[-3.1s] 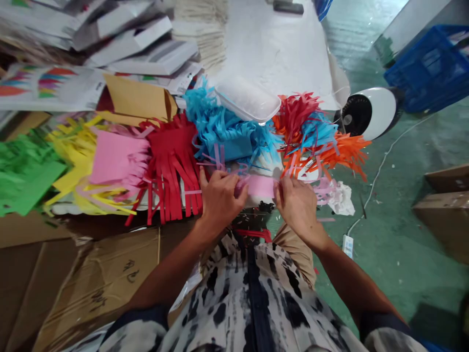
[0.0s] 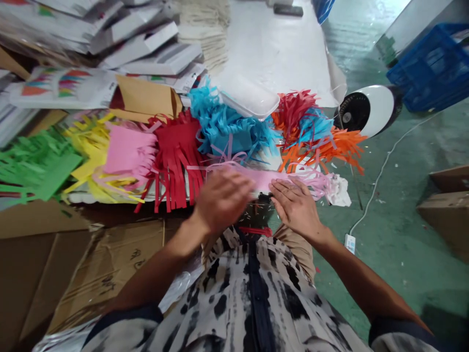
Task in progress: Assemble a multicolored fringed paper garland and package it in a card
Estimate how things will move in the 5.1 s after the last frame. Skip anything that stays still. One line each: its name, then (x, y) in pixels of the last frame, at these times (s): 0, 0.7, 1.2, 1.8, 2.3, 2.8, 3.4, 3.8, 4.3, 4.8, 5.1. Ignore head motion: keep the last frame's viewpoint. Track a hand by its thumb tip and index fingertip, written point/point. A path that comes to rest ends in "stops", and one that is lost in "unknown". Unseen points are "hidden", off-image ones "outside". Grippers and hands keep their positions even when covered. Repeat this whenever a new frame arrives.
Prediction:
pink fringed paper sheet: (263, 181) (267, 190) (264, 189) (263, 189) (262, 189) (265, 189) (262, 190) (270, 190) (268, 188) stops
left hand: (250, 197)/(253, 186) (259, 207)/(267, 198) (257, 197)/(257, 193) (250, 189)/(245, 193) (249, 185)/(241, 190) (256, 196)/(264, 195) (226, 191)/(234, 196) (259, 199)/(263, 196) (259, 190)/(257, 190) (252, 184)/(246, 186) (252, 183)/(244, 185)
right hand: (274, 199)/(267, 187) (278, 209)/(270, 199) (275, 201)/(274, 193) (278, 191)/(278, 195) (275, 187)/(281, 193) (282, 204)/(266, 195) (282, 202)/(272, 194) (286, 198)/(278, 194) (278, 192)/(276, 192) (282, 186)/(284, 192) (280, 188)/(284, 190)

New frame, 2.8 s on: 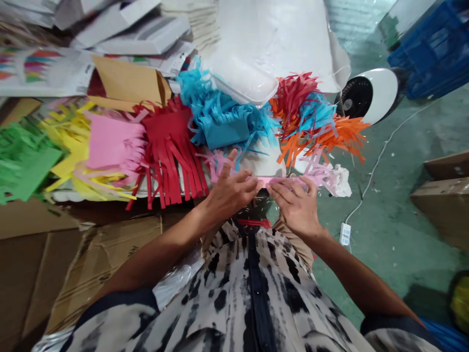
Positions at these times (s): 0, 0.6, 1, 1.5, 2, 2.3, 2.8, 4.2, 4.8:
left hand: (254, 189)/(262, 188) (223, 185)/(232, 190) (258, 192)/(262, 189) (257, 182)/(255, 182) (250, 177)/(244, 179) (250, 176)/(242, 177) (242, 183)/(252, 181) (252, 172)/(250, 170) (258, 200)/(264, 195)
right hand: (282, 196)/(265, 188) (282, 195)/(271, 187) (285, 191)/(277, 186) (277, 184)/(275, 184) (282, 178)/(283, 184) (280, 180)/(283, 182) (284, 188)/(274, 183) (281, 175)/(281, 175) (269, 199)/(263, 192)

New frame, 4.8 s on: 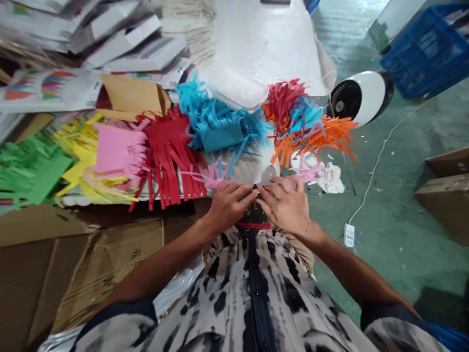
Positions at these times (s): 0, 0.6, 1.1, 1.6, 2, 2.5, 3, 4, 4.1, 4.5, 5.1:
pink fringed paper sheet: (259, 186) (260, 197) (276, 211) (262, 204) (250, 206) (254, 187) (253, 186) (261, 196) (253, 200) (207, 220) (216, 213)
left hand: (253, 199)/(259, 193) (267, 195)/(269, 201) (275, 177)/(269, 181) (265, 170)/(257, 174) (269, 183)/(260, 185) (243, 165)/(240, 165) (241, 166)/(238, 164) (246, 170)/(240, 166) (241, 168)/(236, 167) (246, 181)/(247, 183) (250, 192)/(251, 193)
right hand: (263, 197)/(257, 191) (276, 187)/(274, 192) (273, 168)/(266, 169) (274, 181)/(268, 168) (266, 173)/(265, 182) (235, 90)/(239, 87) (233, 97)/(237, 92) (234, 96)/(237, 99) (232, 117)/(235, 119) (254, 177)/(256, 174) (252, 190)/(255, 191)

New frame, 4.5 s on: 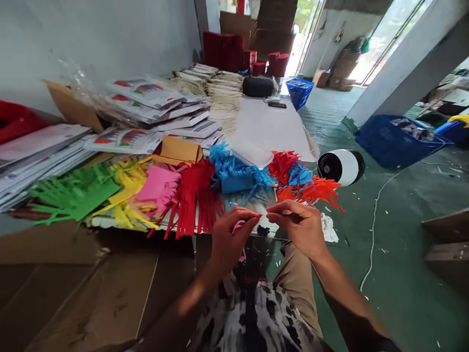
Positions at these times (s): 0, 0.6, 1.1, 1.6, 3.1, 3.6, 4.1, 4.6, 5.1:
pink fringed paper sheet: (241, 235) (250, 232) (251, 233) (251, 233) (289, 166) stops
left hand: (259, 217)/(259, 219) (261, 227)/(261, 228) (265, 230)/(263, 223) (264, 224)/(260, 220) (152, 182)/(149, 189) (153, 188)/(158, 193) (113, 163)/(119, 175) (127, 192)/(126, 196) (133, 197)/(135, 197)
right hand: (265, 215)/(266, 213) (263, 224)/(265, 226) (268, 221)/(270, 223) (268, 224)/(270, 222) (261, 178)/(262, 169) (168, 182)/(159, 173) (144, 168)/(140, 169) (146, 168)/(143, 170) (145, 171)/(142, 174)

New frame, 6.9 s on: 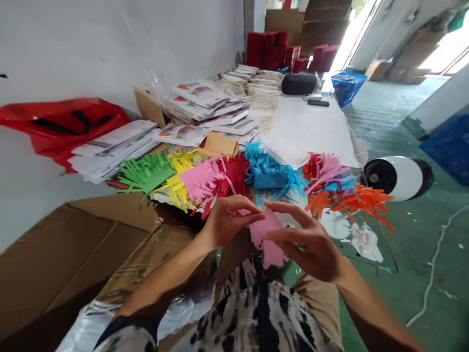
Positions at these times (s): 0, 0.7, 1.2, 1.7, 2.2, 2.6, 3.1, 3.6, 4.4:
pink fringed paper sheet: (269, 235) (264, 246) (278, 216) (284, 217) (282, 217) (281, 217) (281, 218) (292, 219) (278, 214)
left hand: (268, 217)/(265, 217) (261, 214)/(253, 219) (257, 211)/(250, 208) (277, 231)/(282, 215) (275, 231)/(280, 224) (267, 210)/(265, 213) (266, 209)/(262, 212) (278, 222)/(287, 224) (248, 208)/(252, 212)
right hand: (276, 238)/(261, 231) (275, 245)/(273, 230) (297, 215)/(296, 200) (294, 214)/(296, 200) (291, 238)/(284, 224) (296, 219)/(298, 227) (295, 216)/(299, 222) (312, 218)/(311, 214) (300, 229)/(291, 224)

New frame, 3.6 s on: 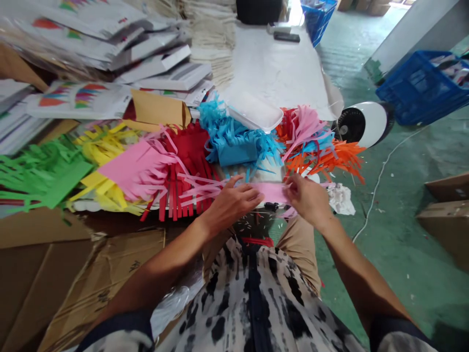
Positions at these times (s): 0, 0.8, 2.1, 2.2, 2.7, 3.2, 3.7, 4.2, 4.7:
pink fringed paper sheet: (270, 193) (254, 192) (258, 188) (258, 188) (261, 184) (260, 186) (261, 186) (262, 184) (258, 184)
left hand: (254, 202)/(265, 201) (215, 195)/(222, 198) (243, 186)/(237, 191) (242, 185)/(237, 191) (252, 192)/(257, 189) (244, 197)/(257, 196) (254, 193)/(255, 193) (257, 189)/(253, 189) (246, 183)/(238, 185)
right hand: (290, 188)/(288, 184) (279, 204)/(270, 200) (273, 182)/(279, 189) (273, 182)/(279, 189) (273, 193)/(265, 189) (272, 195)/(266, 189) (270, 188)/(266, 188) (270, 187)/(266, 186) (273, 181)/(275, 184)

